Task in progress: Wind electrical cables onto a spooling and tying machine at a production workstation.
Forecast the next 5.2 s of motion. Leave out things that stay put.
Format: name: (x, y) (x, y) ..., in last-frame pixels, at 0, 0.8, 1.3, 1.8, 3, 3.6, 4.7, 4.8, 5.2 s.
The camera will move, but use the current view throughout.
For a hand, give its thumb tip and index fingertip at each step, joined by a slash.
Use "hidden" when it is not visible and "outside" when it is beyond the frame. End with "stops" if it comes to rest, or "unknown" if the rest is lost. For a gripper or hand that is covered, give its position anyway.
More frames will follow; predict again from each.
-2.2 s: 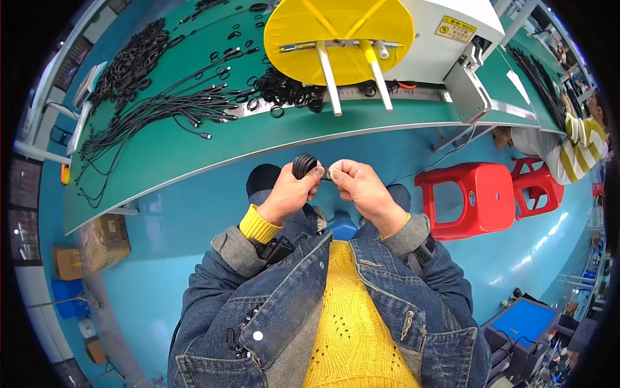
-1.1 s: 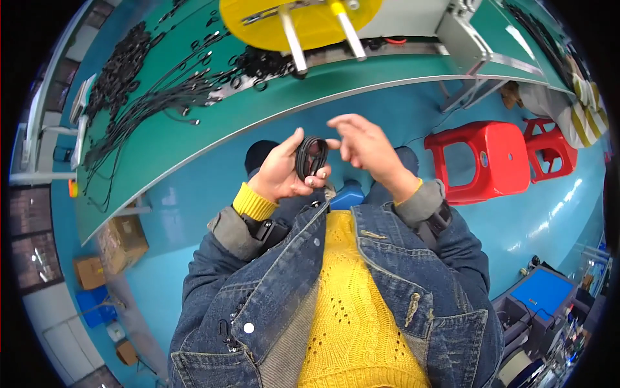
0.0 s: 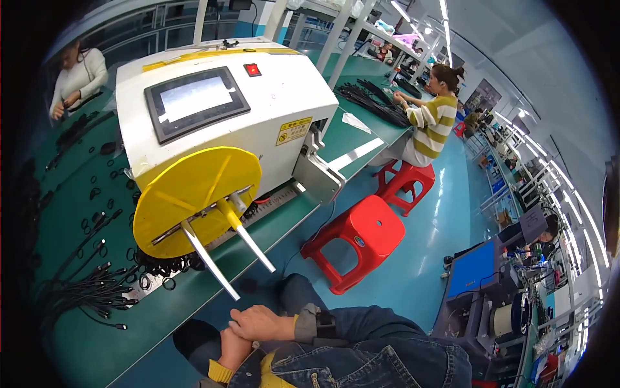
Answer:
left hand: (254, 332)/(246, 325) (260, 334)/(256, 329) (251, 339)/(247, 327) (265, 330)/(258, 321) (276, 340)/(269, 338) (257, 346)/(254, 344) (263, 344)/(258, 341) (262, 345)/(258, 341) (257, 345)/(256, 339)
right hand: (233, 328)/(239, 319) (236, 328)/(249, 320) (232, 331)/(238, 328) (248, 319)/(251, 320) (249, 334)/(256, 328) (233, 342)/(242, 335) unknown

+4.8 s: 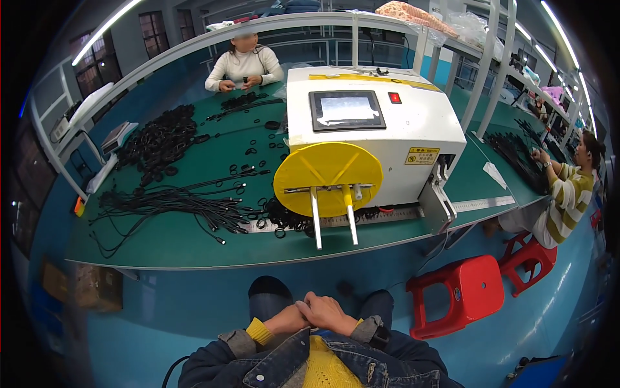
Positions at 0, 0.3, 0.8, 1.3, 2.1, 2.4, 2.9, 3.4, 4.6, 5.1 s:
black cable: hidden hidden (312, 310) (244, 280) hidden hidden hidden hidden hidden hidden
black cable: hidden hidden hidden hidden hidden (192, 192) (145, 207) (234, 270) (317, 200) (314, 185)
left hand: (315, 322)/(315, 318) (312, 321)/(315, 317) (318, 322)/(315, 317) (261, 283)/(259, 288) (182, 192)/(186, 181) (186, 200)/(188, 197) (147, 205)/(147, 199) (226, 273)/(228, 263) (313, 205)/(313, 200) (314, 193)/(317, 187)
right hand: (298, 303)/(309, 303) (298, 302)/(308, 303) (494, 225)/(498, 216) (356, 328)/(358, 322) (358, 334)/(362, 331) unknown

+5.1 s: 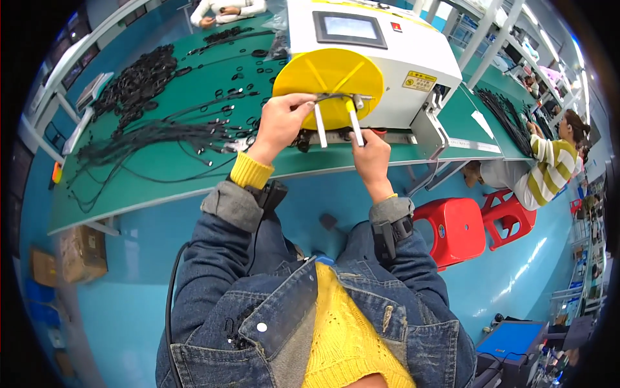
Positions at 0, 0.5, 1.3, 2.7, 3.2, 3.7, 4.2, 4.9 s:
black cable: (315, 100) (338, 93) (319, 100) (306, 116) (270, 140) (314, 100) (314, 106) (305, 104)
left hand: (315, 107)/(318, 102) (325, 104)/(333, 94) (308, 108)/(316, 100) (344, 102)/(352, 93) (306, 110)/(314, 99) (297, 113)/(306, 101) (297, 120)/(304, 108) (291, 121)/(294, 111)
right hand: (354, 135)/(358, 139) (193, 362)/(150, 357) (361, 278)/(347, 270) (395, 250)/(399, 250) (354, 191)/(355, 198) (349, 117)/(355, 113) (356, 127)/(360, 124) (366, 230)/(366, 229)

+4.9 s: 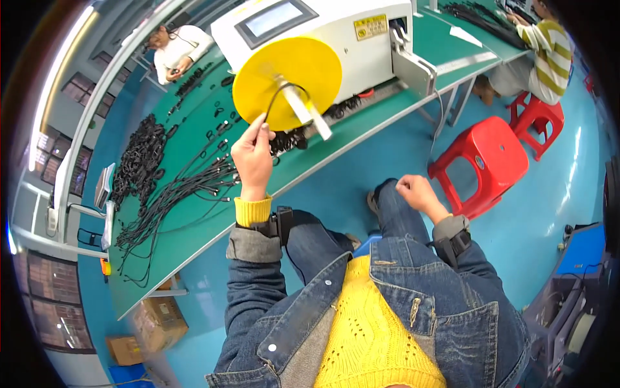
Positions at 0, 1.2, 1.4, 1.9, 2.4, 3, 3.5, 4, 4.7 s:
black cable: (271, 105) (315, 99) (306, 103) (307, 108) (317, 105) (349, 187) (345, 206) (344, 203) (329, 198)
left hand: (267, 126)/(266, 116) (316, 111)/(310, 94) (309, 114)/(302, 101) (298, 119)/(277, 91) (318, 115)/(304, 108) (349, 191)/(339, 189) (361, 209)/(362, 208) (357, 201)/(356, 211) (342, 206)/(340, 211)
right hand: (400, 188)/(401, 186) (329, 119)/(333, 117) (323, 118)/(325, 116) (317, 120)/(322, 72) (315, 118)/(321, 91) (350, 188)/(354, 177) (346, 207)/(345, 195) (343, 195)/(339, 190) (344, 180)/(339, 175)

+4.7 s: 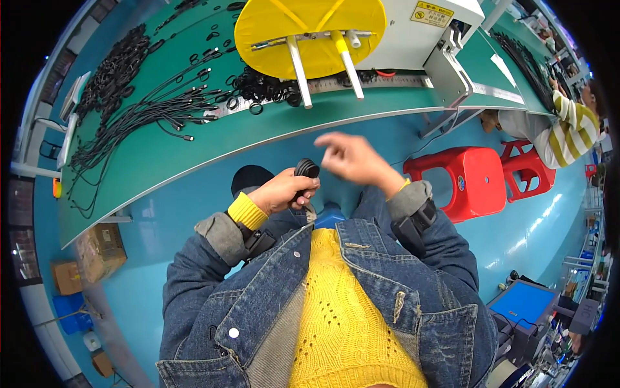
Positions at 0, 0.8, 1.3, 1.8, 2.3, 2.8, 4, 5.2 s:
black cable: (306, 173) (302, 139) (312, 167) (309, 165) hidden hidden hidden hidden
left hand: (318, 185)/(314, 190) (315, 139)/(314, 144) (326, 183)/(320, 181) (322, 190)/(322, 172) (325, 198)/(320, 195) (140, 97)/(135, 89) (106, 92)/(106, 84) (291, 98)/(293, 86)
right hand: (329, 158)/(325, 150) (324, 149)/(322, 158) (336, 174)/(329, 160) (340, 163)/(334, 162) (300, 182)/(315, 176) (335, 196)/(341, 201) (340, 202)/(346, 204) (374, 98)/(381, 88)

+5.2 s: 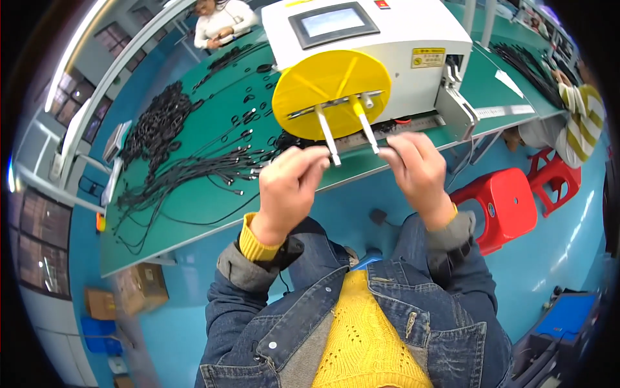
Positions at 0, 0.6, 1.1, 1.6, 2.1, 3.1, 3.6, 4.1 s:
black cable: (327, 155) (330, 112) (314, 116) (344, 130) (352, 124) (361, 139) (368, 187) (361, 233)
left hand: (322, 162)/(323, 152) (322, 119)/(322, 111) (305, 127)/(304, 119) (316, 146)/(314, 134) (342, 140)/(347, 121) (355, 146)/(344, 131) (365, 201)/(357, 199) (380, 231)/(374, 229)
right hand: (389, 152)/(393, 143) (373, 114)/(377, 115) (404, 191)/(407, 192) unknown

